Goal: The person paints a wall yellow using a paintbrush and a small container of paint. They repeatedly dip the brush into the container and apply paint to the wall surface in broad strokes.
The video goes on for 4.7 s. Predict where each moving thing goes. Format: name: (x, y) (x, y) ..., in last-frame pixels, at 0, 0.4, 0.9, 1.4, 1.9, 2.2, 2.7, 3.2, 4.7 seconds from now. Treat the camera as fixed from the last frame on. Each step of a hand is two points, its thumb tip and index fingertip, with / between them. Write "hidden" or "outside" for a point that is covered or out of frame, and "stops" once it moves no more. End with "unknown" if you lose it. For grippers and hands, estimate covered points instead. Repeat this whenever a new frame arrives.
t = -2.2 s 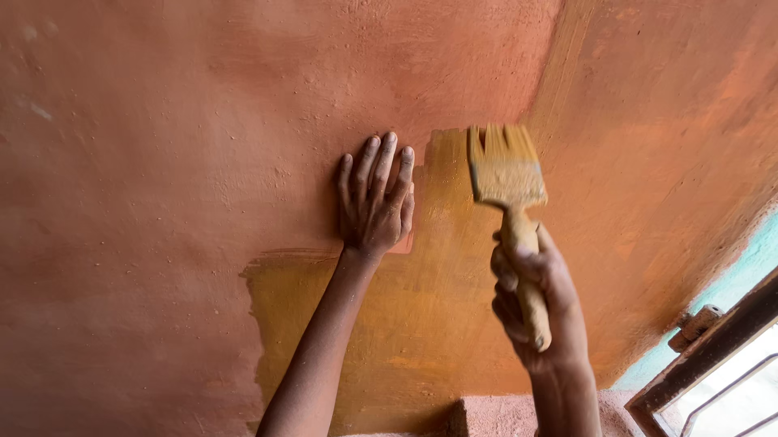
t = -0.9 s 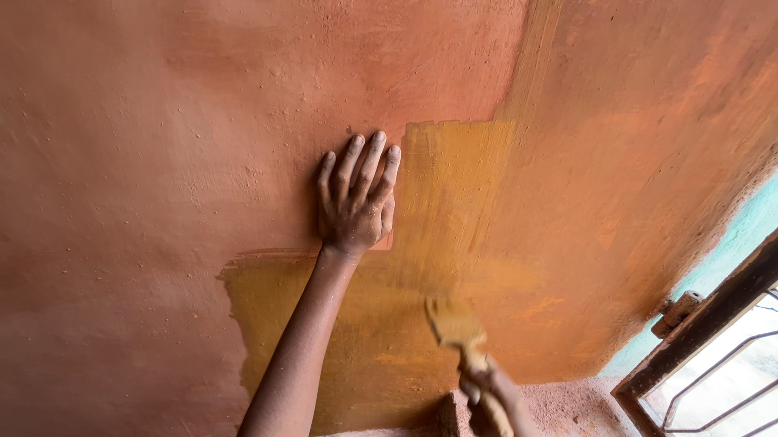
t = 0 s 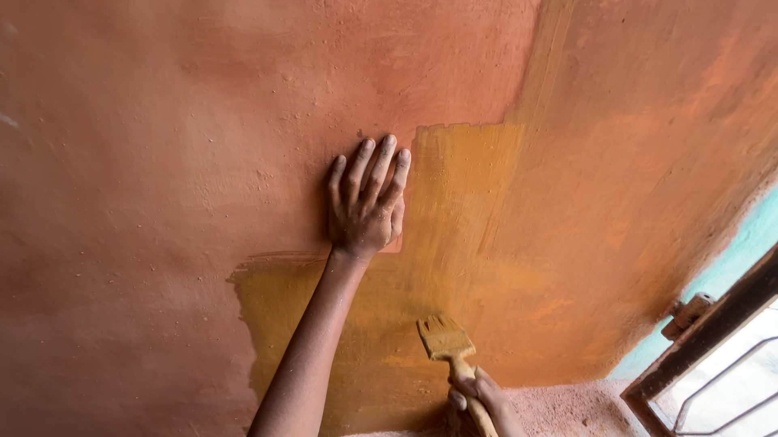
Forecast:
wooden-handled paintbrush: (457, 361) (525, 213) (483, 348) (527, 225) (498, 310) (548, 205) (478, 347) (463, 256) (477, 210)
right hand: (471, 360)/(451, 359) (539, 250)/(518, 238) (499, 364)/(482, 364) (534, 258)/(519, 240) (514, 337)/(497, 328) (560, 246)/(538, 230) (485, 365)/(475, 359) (466, 291)/(454, 280) (486, 255)/(467, 242)

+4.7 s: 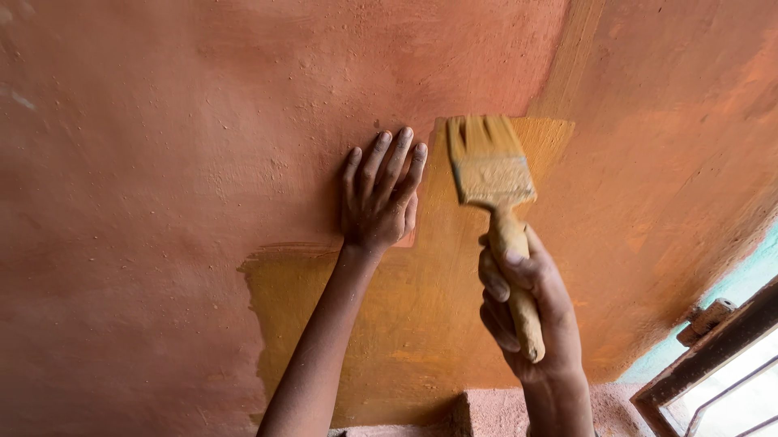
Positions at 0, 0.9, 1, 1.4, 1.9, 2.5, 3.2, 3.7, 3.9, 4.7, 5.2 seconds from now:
wooden-handled paintbrush: (501, 211) (501, 208) (484, 212) (460, 361) (495, 223) (481, 274) (502, 343) (569, 244) (524, 355) (495, 347) (531, 230)
right hand: (509, 257)/(488, 244) (516, 243)/(488, 235) (490, 247)/(475, 236) (478, 367)/(456, 360) (507, 260)/(485, 250) (495, 309)/(476, 297) (511, 360)/(493, 357) (578, 277)/(556, 268) (536, 371)/(517, 370) (510, 368)/(492, 367) (545, 272)/(521, 261)

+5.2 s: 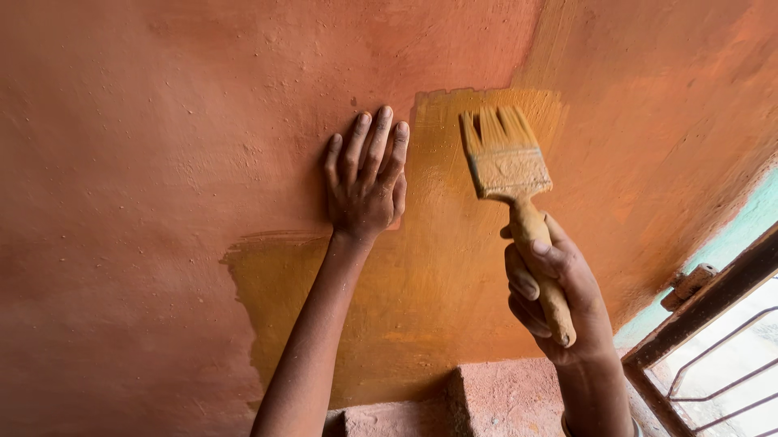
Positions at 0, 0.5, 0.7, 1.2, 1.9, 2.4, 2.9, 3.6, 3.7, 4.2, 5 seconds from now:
wooden-handled paintbrush: (519, 204) (458, 345) (498, 261) (486, 321) (457, 233) (447, 296) (441, 313) (454, 247) (443, 292) (471, 263) (490, 283)
left hand: (398, 164)/(402, 124) (395, 165)/(399, 126) (394, 166)/(399, 126) (388, 165)/(392, 124) (385, 164)/(397, 129) (386, 166)/(401, 132) (385, 167)/(401, 132) (389, 167)/(402, 133) (388, 168)/(401, 135) (382, 163)/(392, 127) (395, 169)/(392, 132)
right hand: (534, 246)/(510, 236) (473, 358)/(458, 354) (517, 292)/(501, 285) (496, 345)/(482, 337) (463, 265)/(449, 256) (452, 316)/(443, 313) (444, 337)/(433, 329) (461, 283)/(448, 271) (445, 323)/(435, 312) (478, 298)/(467, 287) (503, 314)/(491, 306)

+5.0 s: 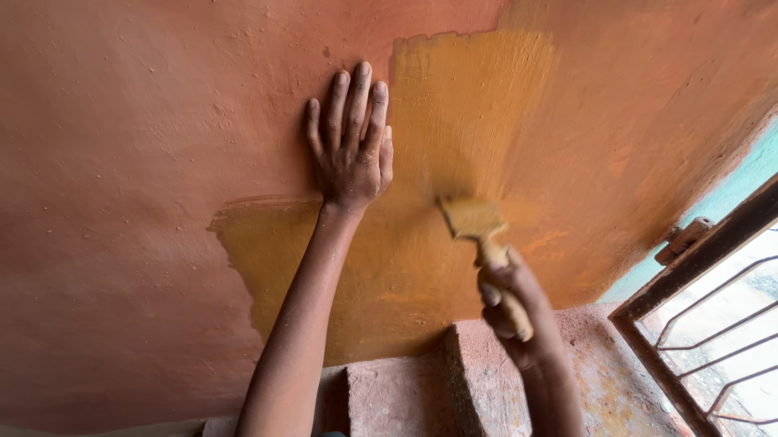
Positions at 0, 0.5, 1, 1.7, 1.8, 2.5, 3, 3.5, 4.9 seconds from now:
wooden-handled paintbrush: (484, 242) (495, 286) (513, 170) (459, 216) (479, 167) (439, 255) (460, 265) (490, 192) (471, 281)
left hand: (384, 125)/(380, 84) (384, 127)/(378, 83) (375, 126)/(379, 81) (375, 122)/(383, 79) (376, 122)/(384, 80) (375, 124)/(382, 84) (379, 127)/(381, 84) (380, 125)/(379, 78) (382, 100)/(379, 51)
right hand: (496, 272)/(485, 264) (503, 309)/(491, 304) (532, 214)/(507, 200) (472, 251)/(460, 243) (489, 212)/(471, 200) (446, 276)/(439, 272) (465, 290)/(456, 283) (504, 233)/(488, 223) (500, 245)/(483, 235)

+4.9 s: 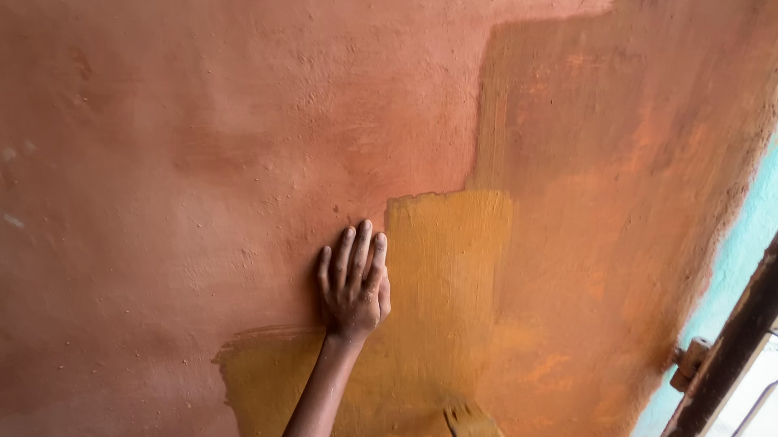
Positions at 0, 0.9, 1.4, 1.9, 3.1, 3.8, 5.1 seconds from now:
wooden-handled paintbrush: (479, 431) outside outside outside outside outside outside
left hand: (383, 265)/(380, 231) (377, 267)/(375, 235) (299, 431)/(304, 411) outside outside outside outside
right hand: (499, 388)/(482, 378) outside/(495, 425) outside outside outside outside outside

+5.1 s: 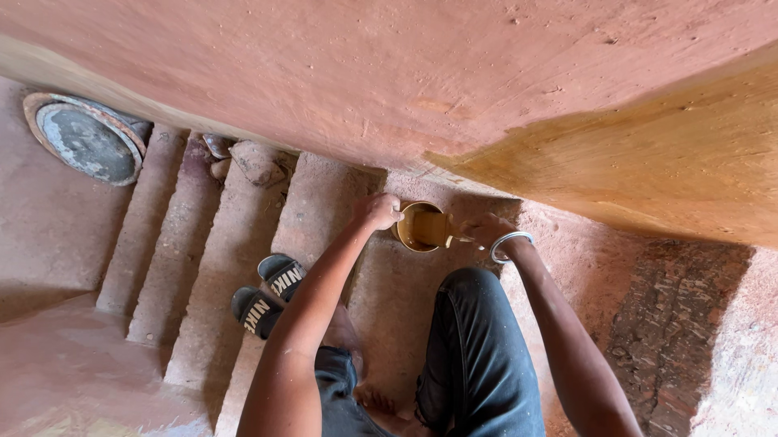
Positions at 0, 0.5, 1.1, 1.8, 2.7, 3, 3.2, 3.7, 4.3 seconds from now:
wooden-handled paintbrush: (455, 237) (464, 237) (476, 236) (462, 222) (466, 224) (479, 232) (482, 231) (505, 209) outside
left hand: (402, 216)/(395, 215) (402, 215)/(394, 214) (402, 213)/(395, 212) (405, 212)/(398, 211) (405, 213)/(398, 210) (405, 216)/(398, 214) (403, 216)/(397, 212) (406, 194)/(393, 193) outside
right hand: (466, 227)/(463, 230) (478, 226)/(470, 232) (492, 229)/(483, 234) (473, 224)/(470, 220) (475, 236)/(473, 216) (489, 247)/(484, 227) (491, 246)/(486, 221) (521, 226)/(521, 209) outside

